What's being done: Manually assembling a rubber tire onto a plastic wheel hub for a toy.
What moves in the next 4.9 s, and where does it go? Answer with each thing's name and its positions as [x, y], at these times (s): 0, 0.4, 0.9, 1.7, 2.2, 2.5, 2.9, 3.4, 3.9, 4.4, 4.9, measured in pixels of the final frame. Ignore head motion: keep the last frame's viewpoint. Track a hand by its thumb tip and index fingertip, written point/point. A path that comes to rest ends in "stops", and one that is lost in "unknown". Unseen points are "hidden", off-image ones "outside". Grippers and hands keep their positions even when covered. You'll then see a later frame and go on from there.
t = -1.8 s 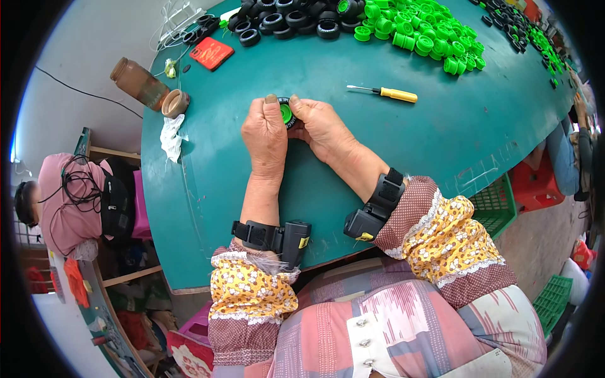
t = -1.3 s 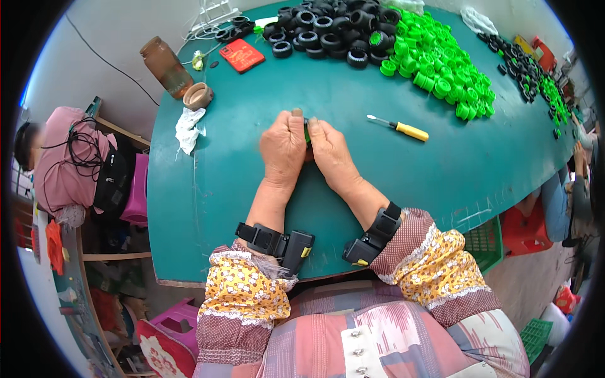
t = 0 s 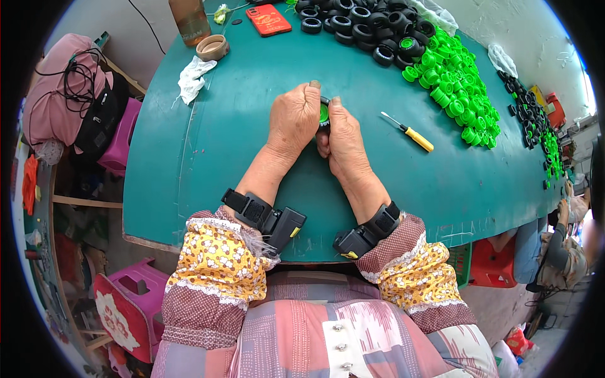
toy wheel with black tire and green hub: [323, 112] [320, 102] [318, 110] [317, 102] [314, 110] [320, 111] [316, 110] [311, 104] [317, 113] [318, 110] [315, 100]
left hand: [314, 82]/[314, 100] [306, 77]/[311, 99] [313, 80]/[313, 99] [305, 73]/[312, 96] [312, 79]/[311, 100] [314, 80]/[312, 101] [313, 79]/[313, 99] [306, 74]/[305, 98] [315, 79]/[312, 101] [315, 79]/[313, 101] [302, 74]/[311, 98]
right hand: [336, 97]/[319, 116] [333, 95]/[317, 108] [328, 97]/[317, 114] [333, 94]/[316, 109] [324, 97]/[314, 117] [334, 97]/[318, 118] [334, 100]/[317, 118] [318, 99]/[309, 114] [329, 96]/[313, 115] [336, 91]/[318, 112] [335, 96]/[316, 111]

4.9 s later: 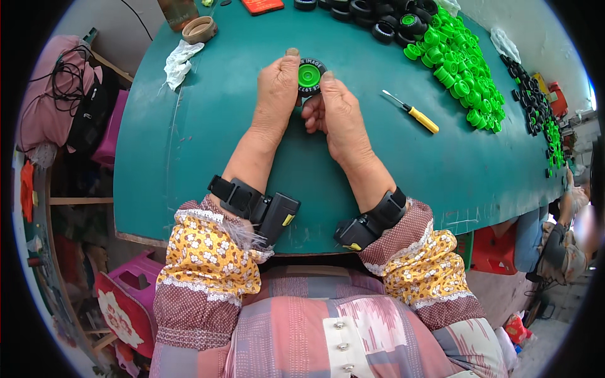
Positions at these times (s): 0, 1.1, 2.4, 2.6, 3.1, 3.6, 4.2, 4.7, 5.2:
toy wheel with black tire and green hub: [309, 77] [302, 85] [323, 72] [312, 90] [337, 88] [343, 81] [320, 70] [319, 73] [325, 71]
left hand: [295, 50]/[305, 75] [298, 57]/[296, 81] [319, 60]/[319, 70] [310, 70]/[307, 76] [327, 64]/[329, 71] [335, 57]/[339, 79] [319, 71]/[318, 70] [309, 55]/[317, 75] [308, 47]/[316, 65]
right hand: [331, 72]/[311, 89] [326, 73]/[305, 93] [337, 68]/[317, 78] [321, 62]/[317, 78] [342, 71]/[336, 72] [348, 70]/[343, 70] [336, 70]/[323, 81] [339, 71]/[320, 88] [327, 74]/[325, 86]

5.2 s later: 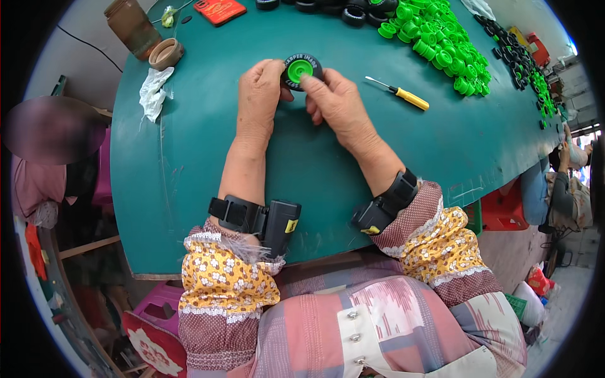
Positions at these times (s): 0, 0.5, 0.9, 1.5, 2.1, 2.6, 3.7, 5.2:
toy wheel with black tire and green hub: [302, 72] [297, 79] [293, 80] [292, 82] [297, 77] [287, 79] [280, 82] hidden
yellow-handled screwdriver: [399, 93] [399, 93] [399, 93] [399, 93] [399, 93] [399, 93] [393, 70] hidden
left hand: [279, 51]/[291, 68] [287, 61]/[295, 76] [281, 62]/[293, 76] [276, 68]/[291, 77] [285, 66]/[296, 73] [311, 76]/[291, 66] [283, 71]/[279, 67] [323, 128]/[321, 116]
right hand: [304, 76]/[305, 87] [321, 59]/[306, 82] [297, 75]/[298, 95] [293, 85]/[296, 96] [292, 78]/[297, 87] [288, 90]/[305, 87] [392, 77]/[387, 70] unknown

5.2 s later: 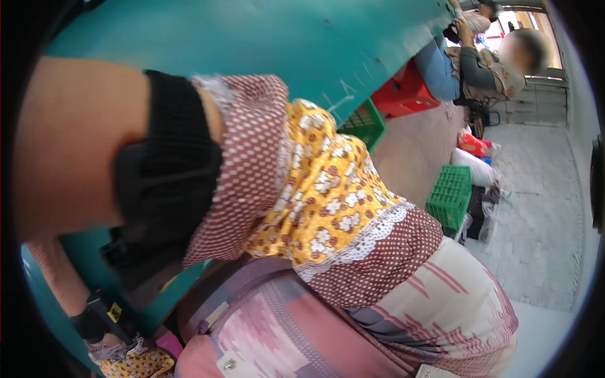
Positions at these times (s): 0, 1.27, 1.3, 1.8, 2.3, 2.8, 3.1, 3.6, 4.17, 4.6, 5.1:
yellow-handled screwdriver: hidden hidden hidden [53, 122] [60, 146] [61, 137] [62, 137] [56, 134] [54, 133] [54, 133] [65, 134]

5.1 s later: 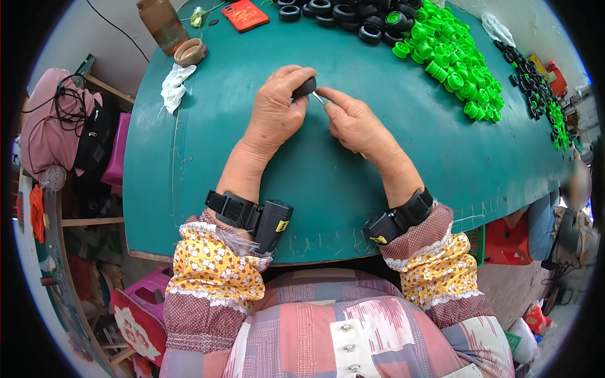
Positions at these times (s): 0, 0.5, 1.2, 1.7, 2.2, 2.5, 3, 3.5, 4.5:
yellow-handled screwdriver: [332, 114] [338, 126] [325, 110] [321, 110] [317, 116] [326, 105] [316, 114] [322, 111] [327, 103]
left hand: [306, 93]/[312, 69] [304, 93]/[315, 70] [317, 98]/[311, 82] [313, 99]/[311, 81] [309, 105]/[307, 88] [316, 100]/[314, 79] [307, 110]/[306, 97] [313, 104]/[308, 94] [317, 95]/[312, 84]
right hand: [327, 105]/[318, 94] [331, 102]/[315, 96] [324, 103]/[320, 84] [319, 104]/[313, 81] [316, 110]/[312, 87] [324, 102]/[320, 81] [313, 107]/[311, 86] [320, 107]/[320, 88] [324, 101]/[324, 85]

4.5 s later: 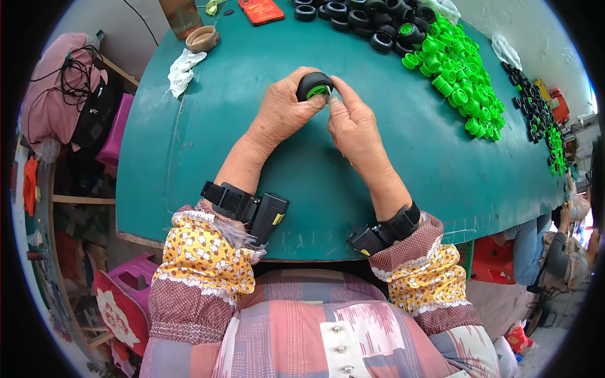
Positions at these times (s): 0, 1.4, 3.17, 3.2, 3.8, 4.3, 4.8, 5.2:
toy wheel with black tire and green hub: [315, 89] [295, 79] [326, 99] [329, 103] [328, 109] [336, 107] [328, 112] [335, 109]
yellow-handled screwdriver: [336, 102] [383, 93] [400, 101] stops
left hand: [325, 94]/[321, 83] [300, 71]/[303, 82] [323, 86]/[329, 88] [322, 86]/[328, 90] [326, 108]/[335, 108] [333, 104]/[338, 108] [328, 106]/[331, 110] [327, 95]/[331, 104]
right hand: [331, 101]/[332, 86] [377, 100]/[385, 82] [312, 118]/[340, 77] [312, 118]/[343, 76] [322, 123]/[334, 93] [322, 125]/[337, 98] [314, 132]/[328, 100] [314, 129]/[338, 89]

